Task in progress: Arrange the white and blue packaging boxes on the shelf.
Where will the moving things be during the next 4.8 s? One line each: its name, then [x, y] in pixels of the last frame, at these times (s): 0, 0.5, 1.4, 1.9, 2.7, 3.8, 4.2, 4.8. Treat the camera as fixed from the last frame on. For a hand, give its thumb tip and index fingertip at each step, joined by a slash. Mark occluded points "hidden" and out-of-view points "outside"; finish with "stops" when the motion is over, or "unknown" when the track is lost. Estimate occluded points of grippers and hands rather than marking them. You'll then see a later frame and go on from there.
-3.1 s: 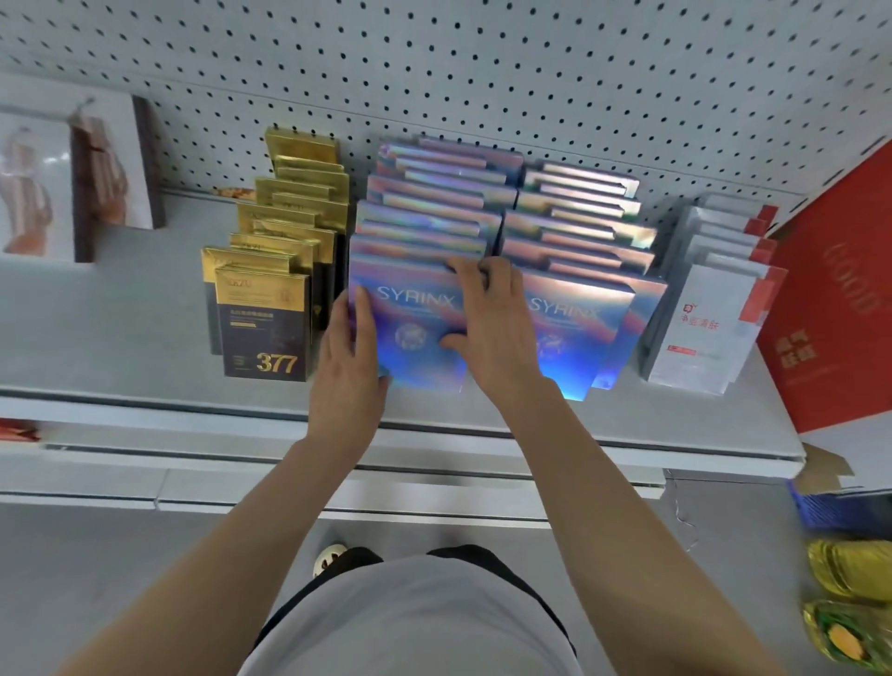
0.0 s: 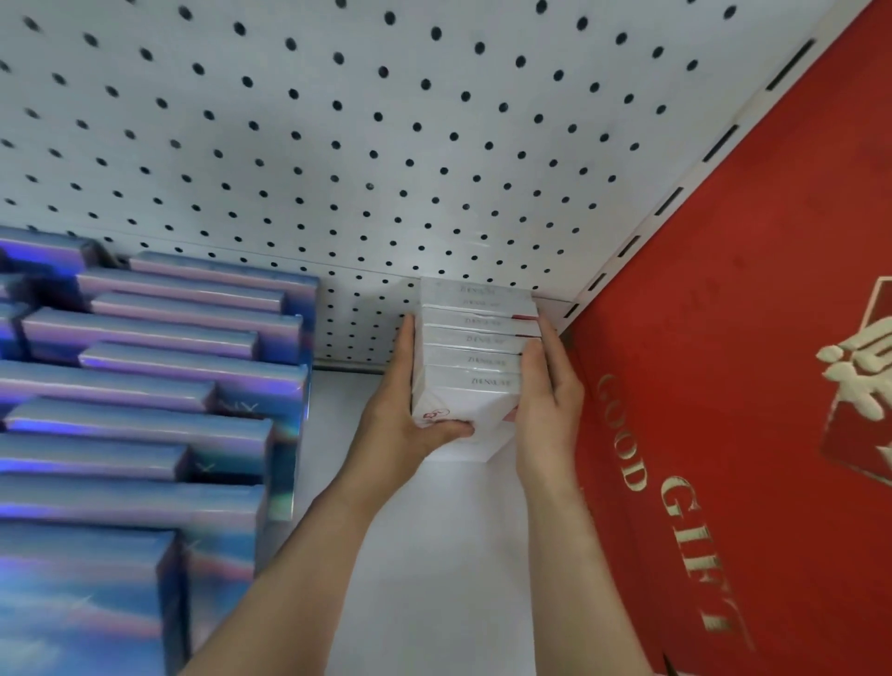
row of iridescent blue SYRINX boxes: [146, 446] [146, 446] [137, 470] [156, 407] [150, 417] [138, 413] stops
stack of white boxes with red corners: [474, 365] [474, 372] [422, 511] [422, 511] [422, 511] [465, 474] [471, 382] [471, 366]
left hand: [467, 434]/[411, 322] [462, 432]/[390, 334] [26, 662]/[90, 477] [96, 539]/[88, 419] [116, 522]/[83, 351] [454, 611]/[388, 497] [454, 450]/[404, 363] [441, 429]/[408, 327]
right hand: [531, 335]/[515, 328] [529, 337]/[530, 324] [105, 641]/[197, 474] [171, 523]/[240, 400] [98, 535]/[235, 351] [552, 513]/[540, 486] [527, 376]/[556, 345] [531, 350]/[523, 318]

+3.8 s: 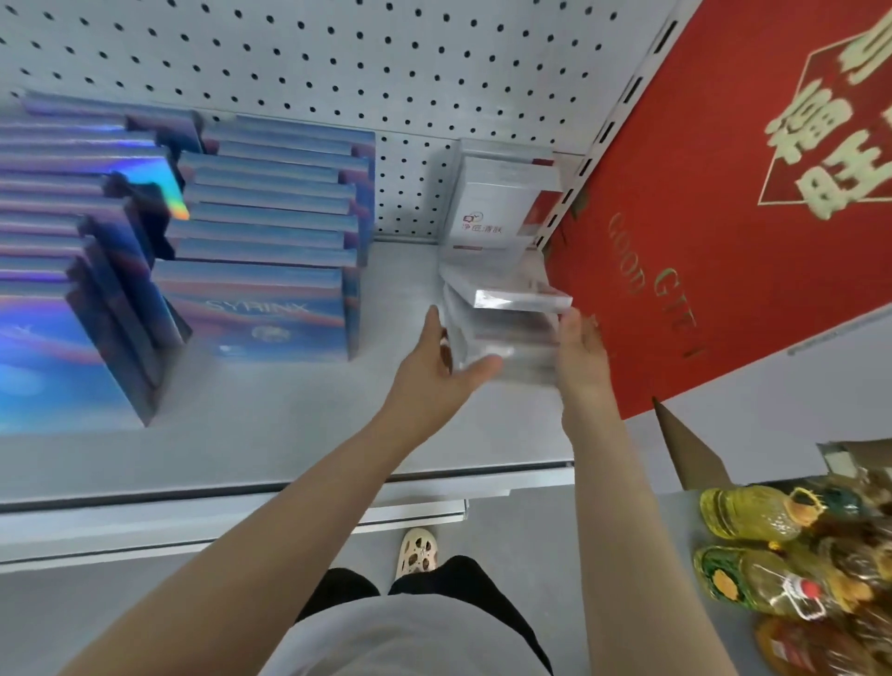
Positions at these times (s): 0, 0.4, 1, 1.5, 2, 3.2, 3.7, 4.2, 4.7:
row of iridescent blue SYRINX boxes: [81, 258] [81, 258] [81, 258] [81, 258] [81, 258] [155, 259] [149, 224] [167, 243] [156, 247]
row of iridescent blue SYRINX boxes: [272, 244] [272, 244] [272, 244] [272, 244] [272, 244] [272, 244] [272, 244] [308, 245] [293, 245]
stack of white boxes with red corners: [502, 286] [502, 225] [501, 218] [500, 217] [501, 215] [513, 223] stops
left hand: [500, 356]/[446, 301] [491, 282]/[446, 217] [480, 269]/[449, 183] [488, 267]/[468, 187] [502, 251]/[478, 173] outside [15, 304]/outside [6, 135]/outside [50, 138]/[25, 126]
right hand: [568, 305]/[560, 302] [547, 197]/[571, 180] [551, 189]/[543, 165] [526, 174]/[545, 153] [537, 172]/[549, 152] [52, 352]/[18, 223] outside/[47, 226] [301, 147]/[368, 151] [299, 142]/[337, 145]

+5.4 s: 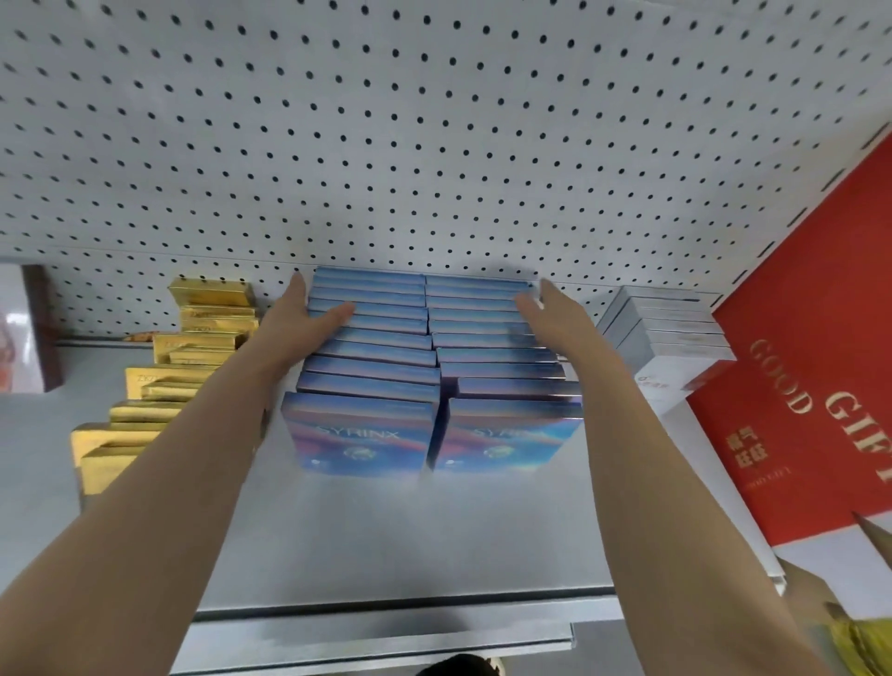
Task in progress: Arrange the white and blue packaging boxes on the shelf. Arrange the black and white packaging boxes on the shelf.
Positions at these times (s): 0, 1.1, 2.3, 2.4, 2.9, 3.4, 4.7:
row of iridescent blue SYRINX boxes: [368, 367] [365, 369] [346, 374] [341, 374] [366, 363] [366, 367] [382, 360]
row of iridescent blue SYRINX boxes: [495, 369] [491, 371] [470, 375] [463, 381] [484, 370] [483, 368] [495, 360]
row of black and gold 377 boxes: [167, 387] [167, 387] [167, 387] [167, 387] [167, 387] [167, 387] [200, 368]
left hand: [352, 297]/[309, 276] [344, 291]/[314, 277] [324, 354]/[295, 307] [365, 446]/[353, 339] [378, 422]/[387, 336] [377, 430]/[387, 339] [134, 457]/[95, 396]
right hand: [522, 293]/[541, 285] [509, 295]/[538, 279] [510, 354]/[537, 333] [449, 405]/[492, 349] [464, 433]/[480, 360] [455, 442]/[482, 364] [163, 454]/[175, 397]

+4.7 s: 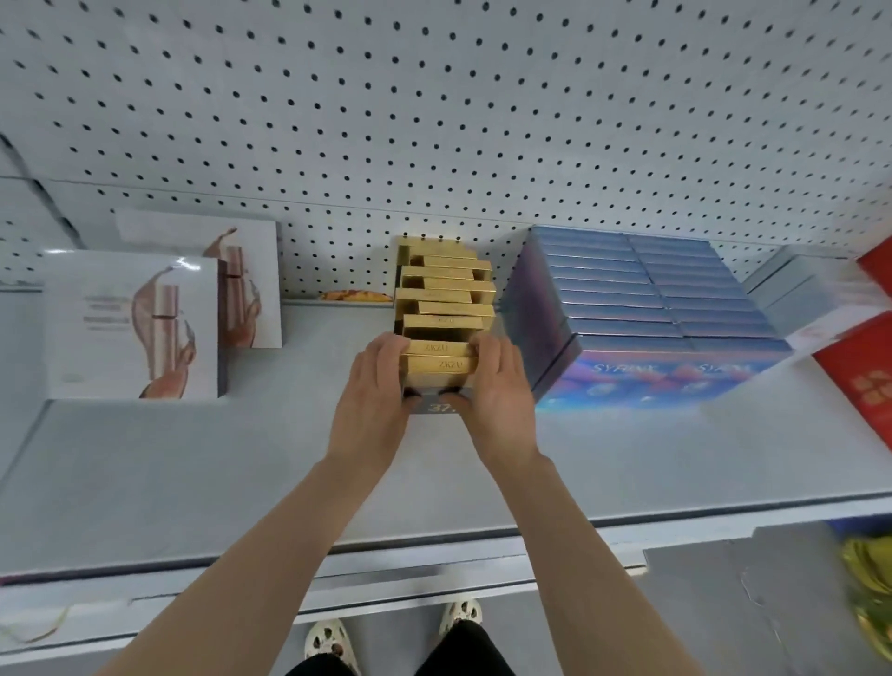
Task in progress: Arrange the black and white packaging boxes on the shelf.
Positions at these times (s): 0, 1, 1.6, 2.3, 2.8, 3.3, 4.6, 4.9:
row of black and gold 377 boxes: [440, 321] [427, 323] [418, 313] [408, 320] [406, 308] [408, 316] [371, 302] [371, 302]
white MARUBI box with pink bottle picture: [134, 326] [134, 326] [134, 326] [134, 326] [134, 326] [134, 326] [177, 284] [179, 283]
white MARUBI box with pink bottle picture: [216, 265] [216, 265] [216, 265] [216, 265] [216, 265] [216, 265] [185, 223] [186, 224]
left hand: [420, 399]/[404, 343] [407, 266]/[406, 251] [395, 295]/[389, 278] [383, 249]/[402, 257] [406, 388]/[370, 299] [385, 386]/[376, 307] [109, 310]/[62, 260] [89, 292]/[58, 248]
right hand: [441, 396]/[472, 344] [435, 266]/[439, 250] [439, 305]/[447, 277] [427, 257]/[418, 243] [398, 383]/[434, 289] [407, 382]/[429, 290] [146, 275]/[202, 200] [141, 253]/[210, 213]

